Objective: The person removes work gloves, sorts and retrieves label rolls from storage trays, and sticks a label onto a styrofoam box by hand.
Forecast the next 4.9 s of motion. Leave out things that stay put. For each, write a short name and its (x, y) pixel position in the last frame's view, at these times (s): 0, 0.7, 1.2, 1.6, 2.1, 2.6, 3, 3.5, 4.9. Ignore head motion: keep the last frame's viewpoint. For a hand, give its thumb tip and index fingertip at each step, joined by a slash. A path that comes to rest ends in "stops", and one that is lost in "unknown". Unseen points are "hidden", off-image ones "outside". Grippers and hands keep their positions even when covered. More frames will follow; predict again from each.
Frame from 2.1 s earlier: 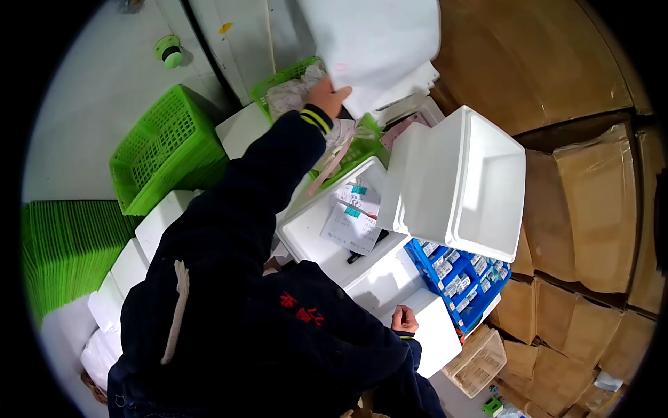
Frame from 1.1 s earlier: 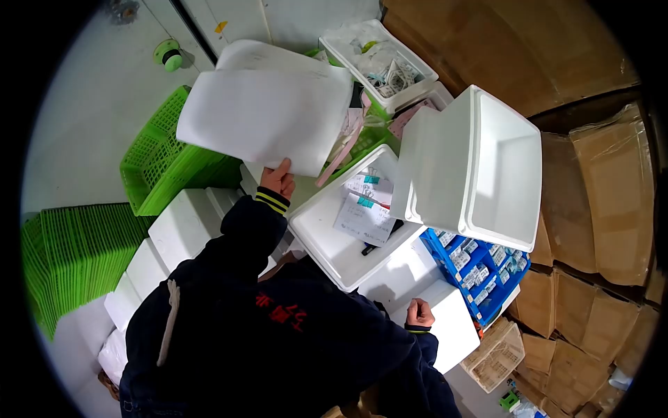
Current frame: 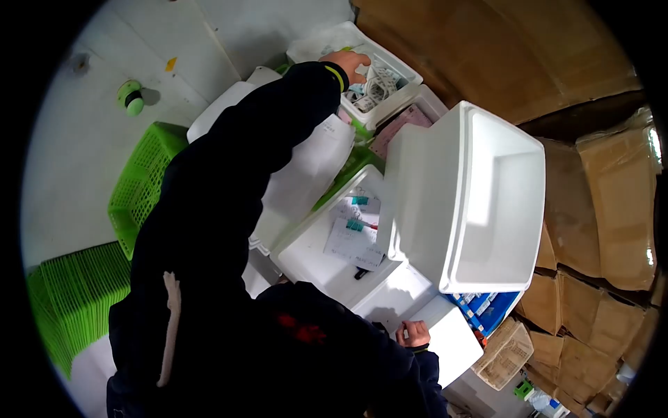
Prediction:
translucent plastic bag with fruit: (326, 49) (326, 49) (326, 49) (327, 45) (338, 26) (337, 21) (334, 19) (328, 16) (329, 37)
left hand: (363, 81)/(367, 61) (370, 89)/(370, 85) (364, 92)/(365, 94) (355, 56)/(352, 50) (313, 15)/(307, 8) (320, 3)/(315, 1) (315, 0)/outside outside (332, 88)/(340, 82)

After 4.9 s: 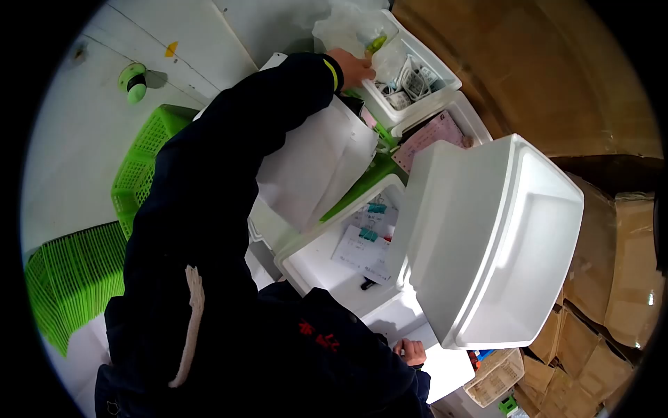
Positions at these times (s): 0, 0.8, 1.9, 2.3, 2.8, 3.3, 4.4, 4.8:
white tray of label rolls: (395, 69) (388, 63) hidden (263, 261) (269, 321) (264, 308) (255, 290) (255, 290)
translucent plastic bag with fruit: (360, 40) (360, 40) (360, 40) (360, 40) (360, 40) (226, 290) (271, 379) (271, 379)
narrow blue-backed label strip: hidden hidden hidden hidden hidden hidden (256, 333) (258, 304)
left hand: (358, 84)/(368, 77) (358, 57)/(372, 55) unknown

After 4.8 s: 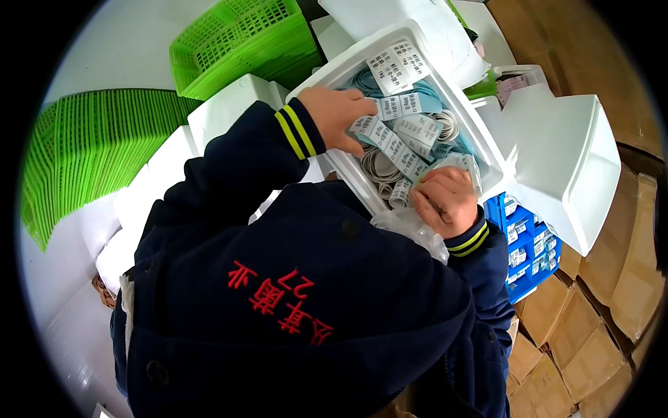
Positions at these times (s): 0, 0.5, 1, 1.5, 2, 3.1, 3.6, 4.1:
narrow blue-backed label strip: (388, 144) (394, 107) (369, 125) (369, 132) (359, 101) (358, 91) (356, 100) hidden
left hand: (362, 143)/(370, 114) (381, 115)/(383, 104) (362, 119)/(355, 115) (357, 134)/(354, 129) (339, 105)/(337, 105) (343, 86)/(341, 83) (335, 129)/(329, 123) (385, 115)/(379, 110)
right hand: (418, 198)/(420, 191) (414, 167)/(418, 134) (415, 165)/(418, 137) (418, 164)/(418, 141) (419, 163)/(415, 148) stops

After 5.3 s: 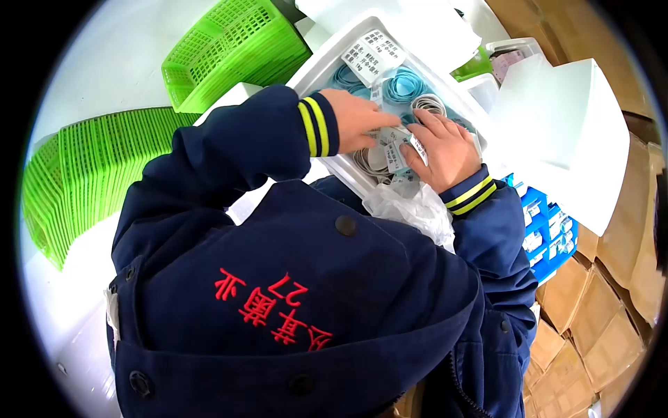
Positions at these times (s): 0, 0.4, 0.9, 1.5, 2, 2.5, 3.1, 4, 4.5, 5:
left hand: (370, 145)/(396, 124) (366, 139)/(364, 120) (372, 110)/(351, 106) (359, 100)/(359, 96) (361, 96)/(362, 92) (348, 81)/(349, 81) (350, 76)/(374, 64) (348, 74)/(369, 67) (349, 72)/(363, 66) (343, 66)/(357, 58)
right hand: (410, 148)/(415, 125) (413, 156)/(413, 136) (411, 160)/(411, 138) (415, 160)/(398, 127) stops

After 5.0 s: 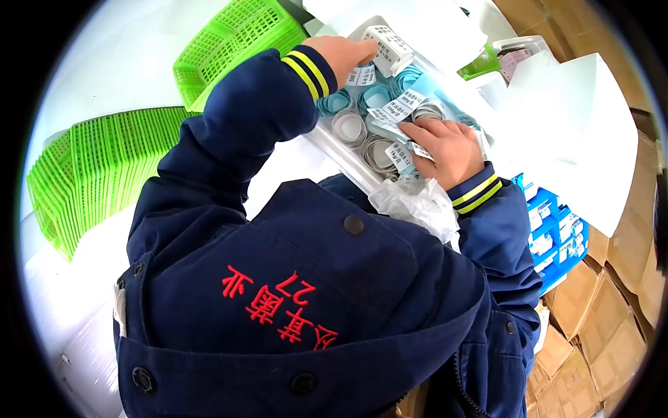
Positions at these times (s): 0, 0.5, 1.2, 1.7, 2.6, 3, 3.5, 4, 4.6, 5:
white tray of label rolls: (397, 113) (397, 113) (397, 113) (397, 113) (413, 109) (413, 116) stops
translucent plastic bag with fruit: (416, 205) (416, 205) (416, 205) (416, 205) (416, 205) (416, 205) (416, 205) (416, 205) (416, 205) (408, 186)
loose white label strip: hidden hidden hidden hidden (454, 149) (437, 133) (455, 147) (444, 155) (464, 115) (443, 81)
left hand: (350, 65)/(363, 57) (395, 93)/(400, 88) (436, 111)/(435, 98) (428, 96)/(425, 93) (430, 149)/(439, 142) (407, 129)/(405, 121) (431, 160)/(449, 150) (432, 158)/(439, 148) (446, 112)/(452, 104) (394, 192)/(449, 169)
right hand: (423, 156)/(407, 125) (421, 175)/(415, 136) (442, 170)/(444, 160) (442, 170)/(444, 160) (455, 188)/(458, 176) (433, 209)/(434, 174) (423, 204)/(421, 181) (424, 209)/(424, 186) (429, 218)/(430, 203) (431, 207)/(430, 188)

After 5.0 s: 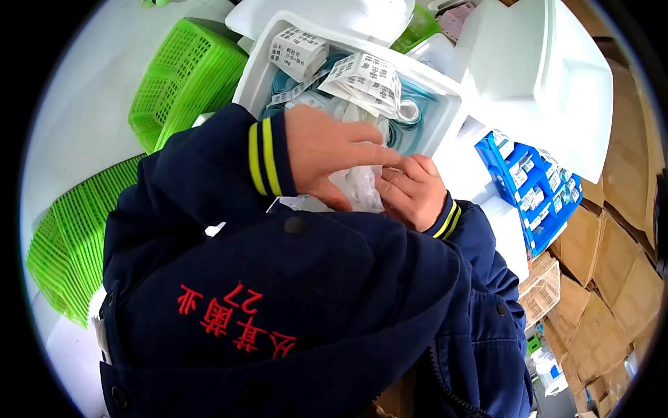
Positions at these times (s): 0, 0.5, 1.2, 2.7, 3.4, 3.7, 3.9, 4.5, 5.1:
white tray of label rolls: (348, 108) (349, 114) (344, 126) stops
translucent plastic bag with fruit: (350, 186) (303, 110) (321, 84) (347, 49) stops
small white label roll: hidden (383, 177) (383, 177) (383, 179) (398, 155) (400, 151) (402, 148) (383, 171) (390, 174)
left hand: (339, 195)/(388, 157) (280, 77)/(285, 76) (331, 168)/(361, 147) (346, 92)/(351, 74) (351, 94)/(354, 72) stops
right hand: (388, 197)/(379, 179) (386, 194)/(381, 186) (383, 153)/(379, 121) (390, 185)/(382, 161) (403, 156)/(390, 145) (401, 152)/(389, 139) (401, 147)/(391, 132) (390, 179)/(375, 168) (386, 145)/(386, 137)

